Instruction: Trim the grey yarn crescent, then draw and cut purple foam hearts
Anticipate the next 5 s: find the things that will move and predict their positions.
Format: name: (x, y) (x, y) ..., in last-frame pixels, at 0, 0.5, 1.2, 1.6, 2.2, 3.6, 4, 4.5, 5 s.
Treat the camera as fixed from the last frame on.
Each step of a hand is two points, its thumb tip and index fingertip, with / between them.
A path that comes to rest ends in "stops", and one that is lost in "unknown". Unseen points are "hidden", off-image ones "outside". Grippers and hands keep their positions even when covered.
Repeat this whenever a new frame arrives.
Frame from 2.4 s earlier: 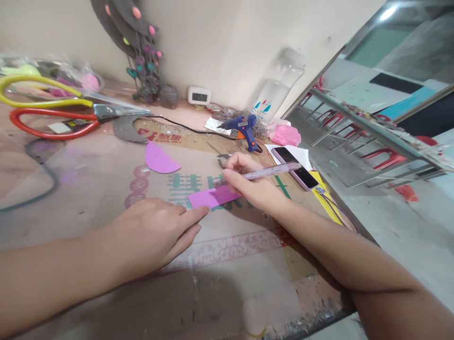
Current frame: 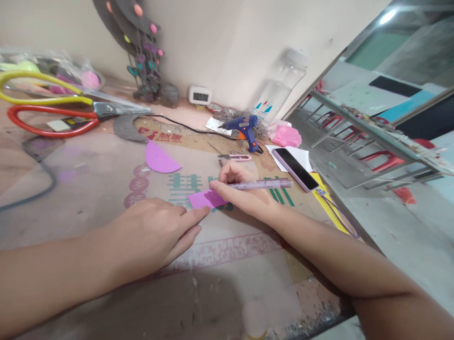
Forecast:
lilac pen: (254, 185) (239, 177) (246, 212) (242, 210) (232, 214) (240, 184) (268, 169) (249, 182) (248, 177)
right hand: (207, 184)/(222, 185) (223, 164)/(219, 158) (224, 194)/(217, 194) (219, 193)/(212, 197) (219, 188)/(210, 192) (222, 167)/(222, 163) (244, 147)/(220, 152) (199, 185)/(218, 184) (210, 180)/(224, 184)

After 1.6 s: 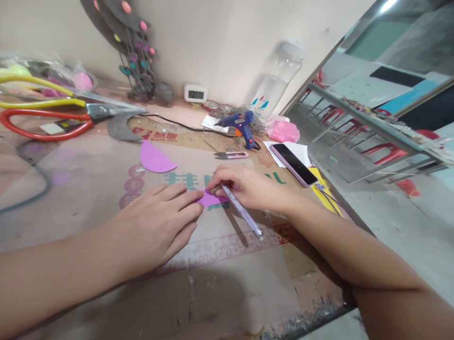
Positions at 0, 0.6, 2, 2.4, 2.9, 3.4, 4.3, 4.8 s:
lilac pen: (240, 208) (229, 212) (237, 181) (264, 165) (245, 179) (244, 174) (240, 175) (243, 173)
right hand: (216, 191)/(209, 195) (215, 186)/(207, 190) (218, 165)/(218, 161) (238, 144)/(215, 149) (194, 183)/(214, 182) (206, 178)/(221, 181) (197, 181)/(216, 185) (206, 180)/(222, 182)

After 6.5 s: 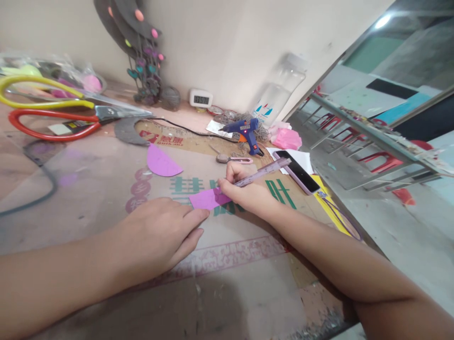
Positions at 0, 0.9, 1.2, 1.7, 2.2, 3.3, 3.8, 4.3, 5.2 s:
lilac pen: (258, 175) (248, 178) (249, 178) (255, 175) (253, 180) (257, 170) (259, 172) (258, 173) (271, 172)
left hand: (196, 228)/(199, 222) (195, 227)/(199, 222) (196, 227)/(199, 223) (196, 227)/(199, 223) (195, 227)/(198, 224) (196, 226)/(200, 221) (172, 242)/(198, 229) (189, 236)/(209, 222) (221, 225)/(227, 208)
right hand: (219, 179)/(232, 184) (211, 180)/(228, 184) (217, 180)/(230, 183) (217, 181)/(231, 185) (215, 183)/(230, 187) (214, 181)/(232, 185) (216, 172)/(226, 180) (219, 170)/(226, 179) (226, 169)/(234, 170)

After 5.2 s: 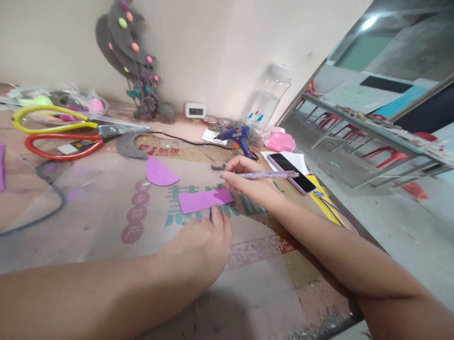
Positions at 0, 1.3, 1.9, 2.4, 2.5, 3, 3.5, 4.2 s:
lilac pen: (260, 176) (254, 182) (250, 183) (250, 179) (251, 179) (251, 179) (251, 186) (247, 182)
right hand: (219, 176)/(227, 176) (220, 183)/(233, 187) (214, 184)/(230, 189) (217, 187)/(232, 189) (219, 186)/(233, 189) (216, 182)/(232, 186) (214, 185)/(224, 186) (214, 184)/(227, 189)

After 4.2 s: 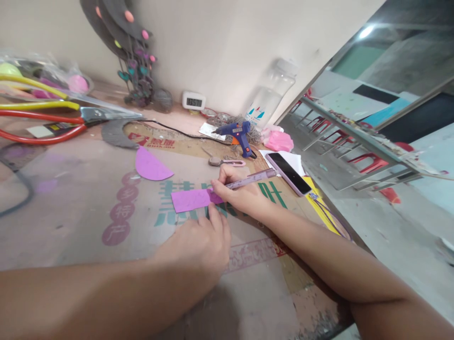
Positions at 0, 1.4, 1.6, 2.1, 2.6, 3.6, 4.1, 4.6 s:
lilac pen: (246, 180) (248, 179) (249, 178) (250, 178) (261, 174) (245, 182) stops
right hand: (211, 181)/(224, 187) (216, 180)/(229, 185) (215, 180)/(228, 185) (219, 180)/(231, 183) (219, 172)/(232, 179) (208, 182)/(223, 187) (214, 183)/(227, 187) (212, 185)/(226, 189)

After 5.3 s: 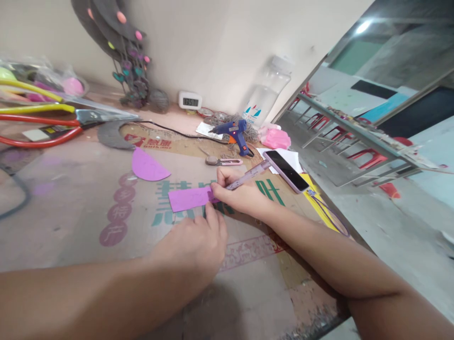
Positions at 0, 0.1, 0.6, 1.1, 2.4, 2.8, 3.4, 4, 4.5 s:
lilac pen: (243, 178) (244, 178) (251, 176) (251, 176) (249, 170) (243, 172) (226, 166) (201, 170) (202, 163)
purple foam strip: (198, 197) (198, 197) (198, 197) (198, 197) (198, 197) (198, 197) (202, 196) (207, 204) (199, 204)
left hand: (212, 228)/(217, 211) (212, 227)/(216, 211) (212, 230)/(217, 213) (208, 234)/(219, 215) (198, 278)/(182, 287) (161, 157)/(158, 170) (186, 206)/(189, 202) (188, 212)/(206, 201) (141, 157)/(159, 151)
right hand: (211, 186)/(225, 189) (212, 185)/(225, 188) (215, 180)/(229, 184) (219, 182)/(231, 185) (226, 158)/(225, 160) (224, 163)/(227, 161) (226, 162)/(220, 152) (217, 165)/(214, 165) (212, 185)/(213, 189)

